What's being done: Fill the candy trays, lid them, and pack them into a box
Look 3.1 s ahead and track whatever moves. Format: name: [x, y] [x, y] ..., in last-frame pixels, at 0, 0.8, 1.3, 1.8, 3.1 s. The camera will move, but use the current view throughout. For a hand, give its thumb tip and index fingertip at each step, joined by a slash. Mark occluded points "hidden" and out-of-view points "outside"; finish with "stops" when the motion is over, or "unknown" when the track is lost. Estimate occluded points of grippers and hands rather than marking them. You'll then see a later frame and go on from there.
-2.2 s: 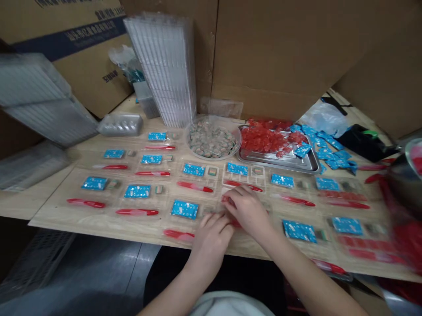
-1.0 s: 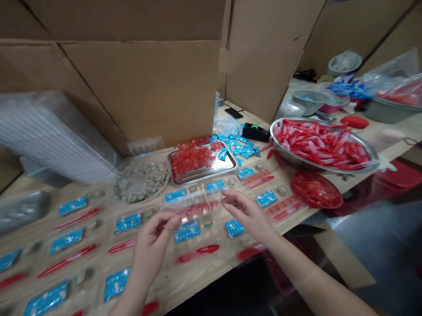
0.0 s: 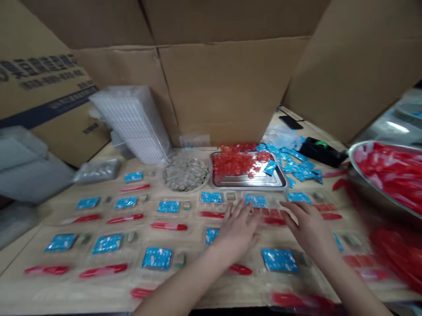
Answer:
clear compartment tray of red candies: [267, 212] [261, 212] [261, 212] [263, 211] [258, 215]
clear compartment tray: hidden hidden [213, 232] [224, 245] [222, 246]
left hand: [262, 237]/[262, 215] [182, 310]/[179, 261] [207, 223]/[205, 216] [197, 243]/[191, 217] [220, 277]/[226, 260]
right hand: [281, 210]/[277, 203] [218, 159]/[216, 157] [231, 233]/[225, 227] [264, 199]/[261, 199] [241, 245]/[237, 237]

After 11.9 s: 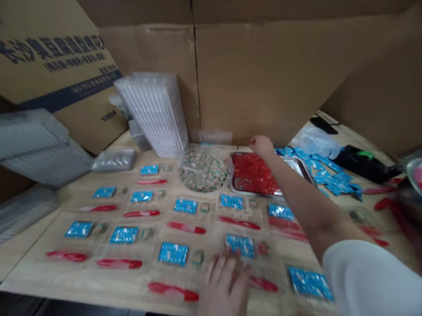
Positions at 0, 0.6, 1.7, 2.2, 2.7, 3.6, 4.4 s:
small red wrapped candy: [253, 142] [258, 269] [257, 270] [272, 270] stops
small red wrapped candy: hidden hidden hidden [283, 171] [239, 260] [254, 250] [251, 249]
left hand: [241, 280]/[248, 268] [236, 294]/[245, 281] [239, 293]/[246, 277] [240, 293]/[247, 275] [237, 260]/[238, 257] [230, 278]/[230, 282] [241, 282]/[244, 282]
right hand: [249, 145]/[248, 142] [255, 254]/[250, 257] [253, 257]/[249, 256] [286, 173]/[281, 167] [249, 263]/[248, 257] [253, 251]/[248, 246] [257, 252]/[243, 247]

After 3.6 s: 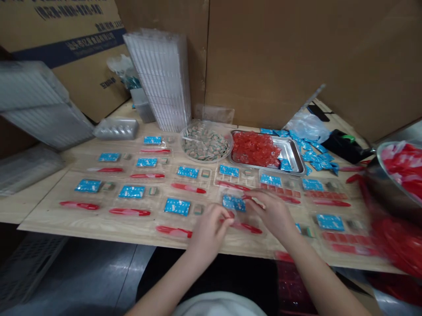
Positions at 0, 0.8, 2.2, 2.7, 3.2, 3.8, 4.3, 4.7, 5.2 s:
small red wrapped candy: hidden hidden [261, 168] [260, 182] [233, 200] [238, 211] [226, 194] [228, 192] [229, 192]
left hand: [227, 217]/[227, 220] [235, 224]/[237, 224] [236, 225]/[240, 226] [238, 209]/[241, 203] [231, 202]/[230, 197] [241, 216]/[235, 215] [228, 221]/[233, 221] stops
right hand: [247, 201]/[242, 199] [249, 203]/[238, 201] [258, 173]/[254, 173] [264, 179]/[261, 180] [236, 205]/[234, 198] [243, 218]/[238, 209] [227, 191]/[221, 192] [235, 192]/[232, 186] [236, 195]/[236, 194]

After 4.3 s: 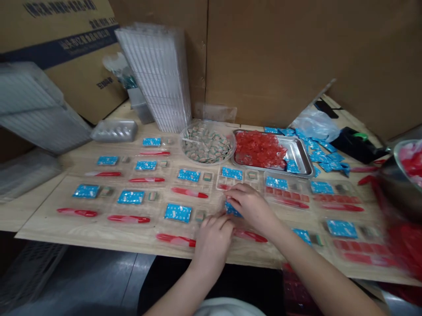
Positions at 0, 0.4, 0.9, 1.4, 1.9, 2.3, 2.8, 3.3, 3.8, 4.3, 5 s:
small red wrapped candy: hidden hidden hidden hidden hidden hidden hidden hidden hidden [246, 212] [259, 229]
left hand: [232, 228]/[237, 227] [234, 228]/[236, 228] [234, 228]/[236, 228] [234, 227]/[236, 228] [236, 227]/[237, 227] [236, 227]/[238, 228] [236, 227]/[237, 228] [236, 227]/[238, 228] [234, 222]/[240, 217] [245, 214]/[244, 202] [262, 235]/[257, 232]
right hand: [230, 196]/[224, 197] [239, 197]/[235, 191] [240, 200]/[240, 199] [240, 196]/[238, 198] [238, 199]/[238, 202] [241, 197]/[239, 201] [240, 195]/[240, 200] [241, 195]/[240, 200] [247, 202]/[242, 198] [254, 216]/[246, 209] [262, 232]/[254, 224]

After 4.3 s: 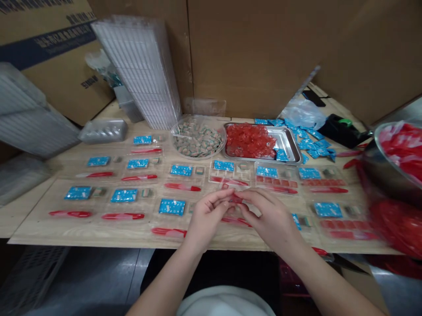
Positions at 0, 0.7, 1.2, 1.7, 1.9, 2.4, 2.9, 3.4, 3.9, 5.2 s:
small red wrapped candy: [235, 199] [246, 213] [245, 209] [246, 208] [252, 200] [243, 208] [244, 212] [243, 212] [262, 201] hidden
left hand: [234, 201]/[233, 191] [249, 218]/[245, 217] [242, 212]/[243, 210] [239, 211]/[241, 207] [233, 210]/[231, 215] [244, 210]/[241, 209] [245, 215]/[244, 211] [245, 221]/[242, 214] [241, 216]/[238, 216] [240, 221]/[244, 224]
right hand: [243, 202]/[235, 197] [249, 216]/[242, 209] [250, 214]/[240, 201] [251, 212]/[242, 203] [258, 204]/[251, 197] [249, 213]/[241, 203] [250, 214]/[242, 205] [249, 216]/[239, 207] [277, 208]/[270, 199] [283, 152]/[275, 150]

